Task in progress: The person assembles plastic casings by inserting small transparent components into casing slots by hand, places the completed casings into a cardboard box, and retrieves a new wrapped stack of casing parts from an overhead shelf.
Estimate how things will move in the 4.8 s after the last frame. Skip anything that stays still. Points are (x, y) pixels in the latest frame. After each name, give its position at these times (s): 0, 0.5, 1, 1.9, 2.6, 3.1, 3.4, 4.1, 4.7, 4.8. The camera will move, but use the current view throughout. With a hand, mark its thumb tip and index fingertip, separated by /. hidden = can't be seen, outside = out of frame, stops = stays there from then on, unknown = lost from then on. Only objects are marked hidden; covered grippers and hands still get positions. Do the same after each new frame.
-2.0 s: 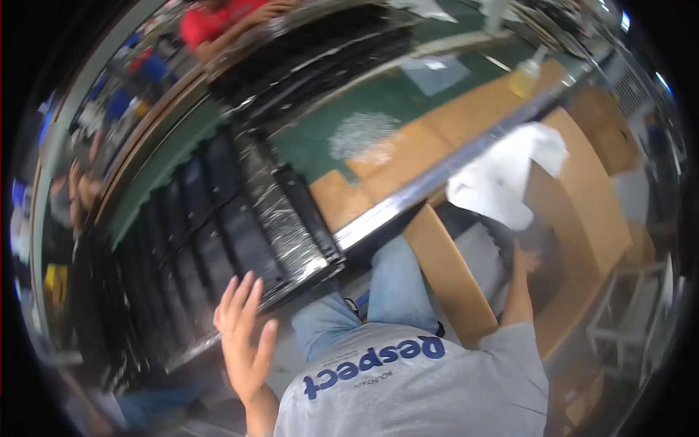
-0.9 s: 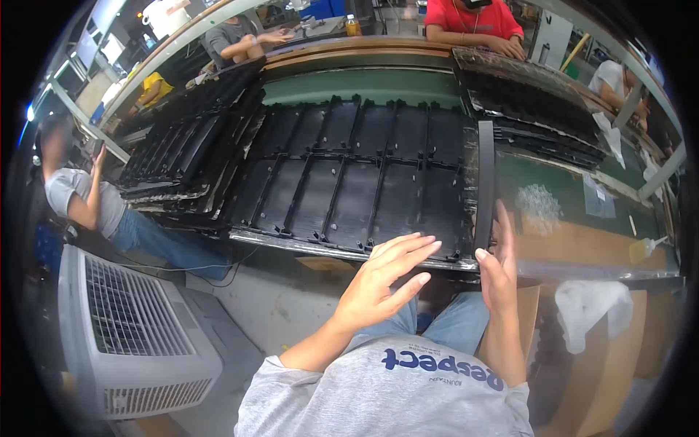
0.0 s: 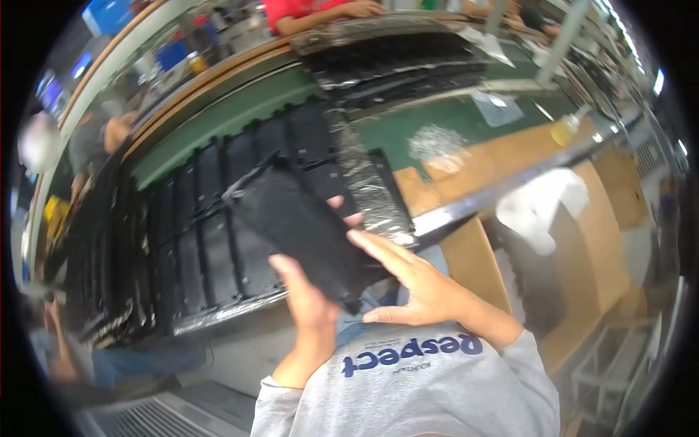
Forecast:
black plastic casing: (300, 235) (309, 235) (299, 248) (368, 266) (355, 267) (359, 267) (359, 266) (365, 267) (374, 216) (388, 193)
small transparent plastic insert: hidden hidden (448, 168) (372, 238) (377, 234) (366, 250) (364, 250) hidden hidden hidden
left hand: (278, 250)/(313, 195) (252, 253)/(301, 204) (263, 255)/(322, 211) (367, 258)/(360, 230) (371, 263)/(363, 233) (376, 264)/(368, 239) (377, 265)/(367, 241) (385, 275)/(369, 244) (366, 239)/(366, 219) (349, 240)/(353, 222)
right hand: (370, 304)/(355, 235) (455, 176)/(459, 171) (449, 171)/(455, 171) (386, 242)/(375, 228) (383, 243)/(366, 230) (379, 250)/(368, 239) (372, 256)/(371, 249) (385, 283)/(369, 259) (399, 273)/(404, 204) (418, 240)/(418, 186)

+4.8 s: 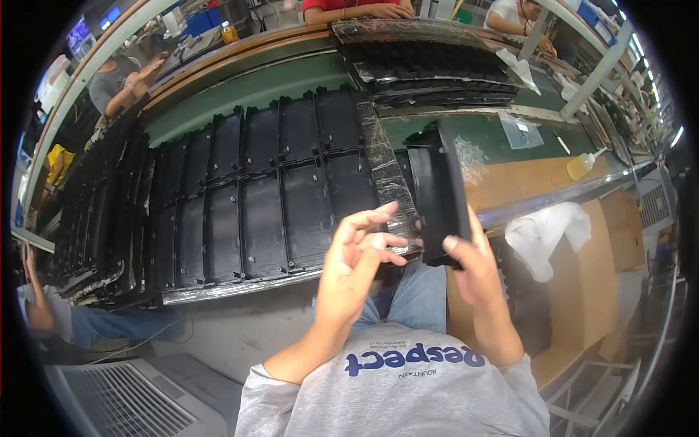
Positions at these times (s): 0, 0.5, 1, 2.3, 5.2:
black plastic casing: (439, 193) (402, 192) (401, 195) stops
left hand: (381, 234)/(386, 216) (299, 244)/(307, 233) (275, 255)/(282, 246) (225, 267)/(230, 258) (152, 259)/(159, 217)
right hand: (443, 246)/(449, 193) (426, 207)/(429, 175) (411, 182)/(412, 158) (454, 12)/outside unknown

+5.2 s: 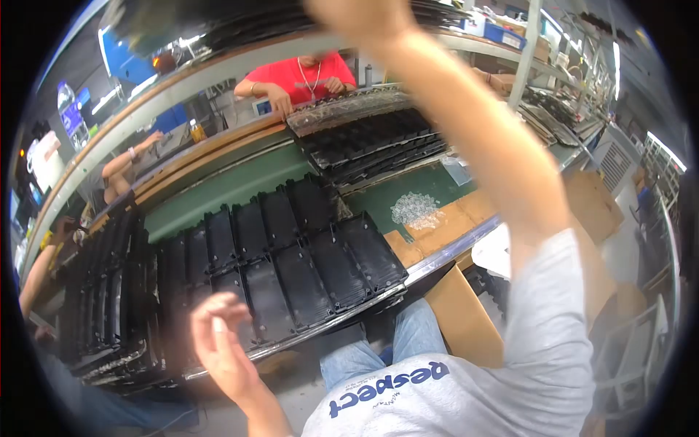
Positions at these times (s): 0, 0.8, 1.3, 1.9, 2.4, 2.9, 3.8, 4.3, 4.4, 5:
tape-wrapped black board with yellow label: (251, 16) (315, 150) (396, 237) (426, 211) (436, 199) (396, 222) (378, 212) stops
left hand: (205, 311)/(205, 284) (97, 218)/(109, 182) (312, 332)/(284, 305) (423, 352)/(376, 341) (432, 341)/(396, 332) (316, 369)/(319, 393) unknown
right hand: outside (456, 223)/(446, 206) (558, 220)/(550, 210) (505, 121)/(492, 119) (502, 112)/(489, 114) (480, 142)/(470, 126) unknown

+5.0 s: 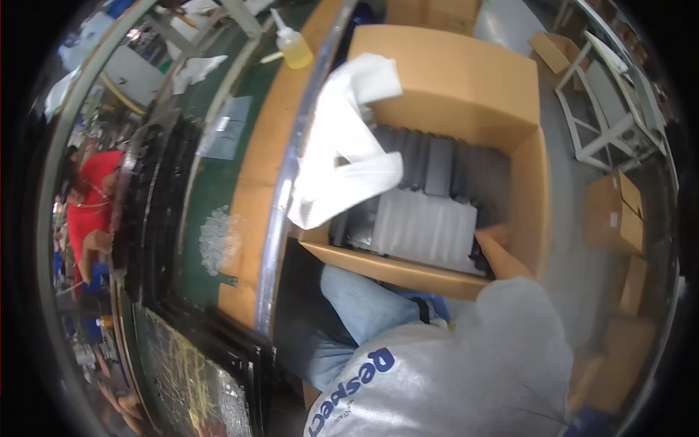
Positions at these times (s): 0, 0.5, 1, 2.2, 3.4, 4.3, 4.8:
black plastic casing: hidden hidden (474, 227) (158, 412) (206, 393) (205, 391) (198, 405)
small transparent plastic insert: hidden hidden hidden hidden hidden (229, 372) (231, 398)
left hand: outside/(197, 425) outside/(209, 429) (222, 434)/(215, 423) outside (189, 421)/(177, 383) (192, 416)/(180, 376) (194, 435)/(179, 389)
right hand: (507, 222)/(519, 220) (478, 236)/(508, 222) (479, 216)/(484, 201) (156, 421)/(139, 402) (244, 246)/(238, 240) (222, 365)/(218, 358) (235, 398)/(227, 393)

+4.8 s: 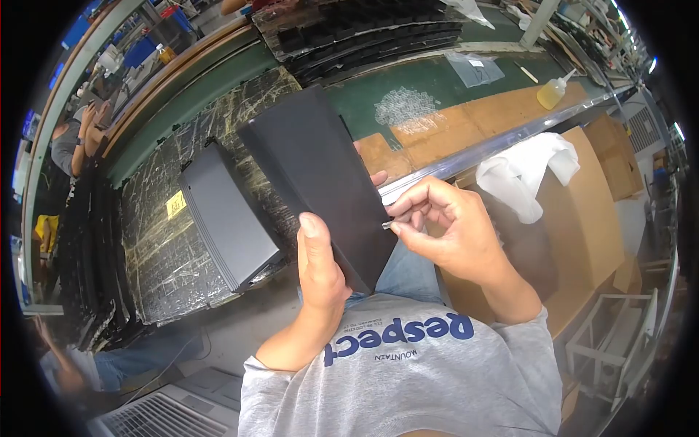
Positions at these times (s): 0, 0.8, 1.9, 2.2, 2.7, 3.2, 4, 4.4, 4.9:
black plastic casing: (322, 188) (232, 219) (121, 209) stops
black plastic casing: (229, 216) (229, 216) (229, 216) (224, 206) (231, 253) (267, 237) (231, 257) (176, 270) (175, 271)
left hand: (284, 215)/(331, 147) (236, 309)/(292, 172) (211, 230)/(182, 197) (225, 231)/(188, 193) (171, 271)/(192, 190) (214, 243)/(256, 177) (179, 281)/(209, 193) (134, 310)/(141, 224) (152, 267)/(171, 223)
right hand: (395, 229)/(394, 215) (373, 253)/(374, 185) (309, 226)/(301, 178) (239, 250)/(236, 176) (293, 261)/(256, 197) (450, 132)/(454, 129) (451, 118)/(450, 116) (378, 73)/(378, 68) (358, 70)/(358, 66)

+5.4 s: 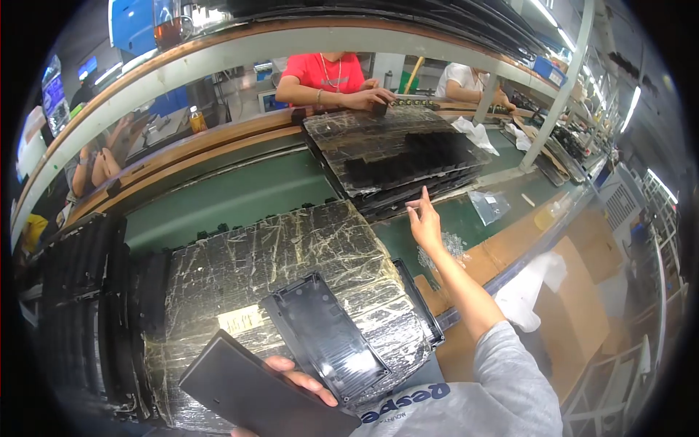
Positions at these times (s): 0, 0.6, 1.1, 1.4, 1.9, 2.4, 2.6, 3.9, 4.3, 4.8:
black plastic casing: (262, 399) (359, 404) (396, 414) (401, 409) (429, 419) (184, 268) (193, 263) (210, 298) stops
black plastic casing: (325, 336) (325, 336) (325, 336) (325, 336) (325, 336) (325, 336) (325, 336) (325, 336) (324, 342) (305, 369)
small transparent plastic insert: hidden (391, 370) (399, 412) (410, 414) hidden hidden hidden hidden hidden hidden
left hand: (250, 418)/(286, 381) (312, 425)/(362, 363) (397, 435)/(410, 379) (412, 432)/(406, 376) (424, 436)/(428, 382) (204, 272)/(177, 254) (212, 266)/(184, 253) (346, 360)/(340, 308) (312, 353)/(281, 295) (295, 387)/(243, 329)
right hand: (413, 207)/(414, 204) (405, 367)/(395, 355) (410, 412)/(408, 400) (418, 417)/(421, 406) (421, 418)/(413, 309) (465, 323)/(461, 298) (476, 326)/(474, 306) (470, 319)/(467, 308) (470, 305)/(467, 292) (423, 228)/(433, 193)

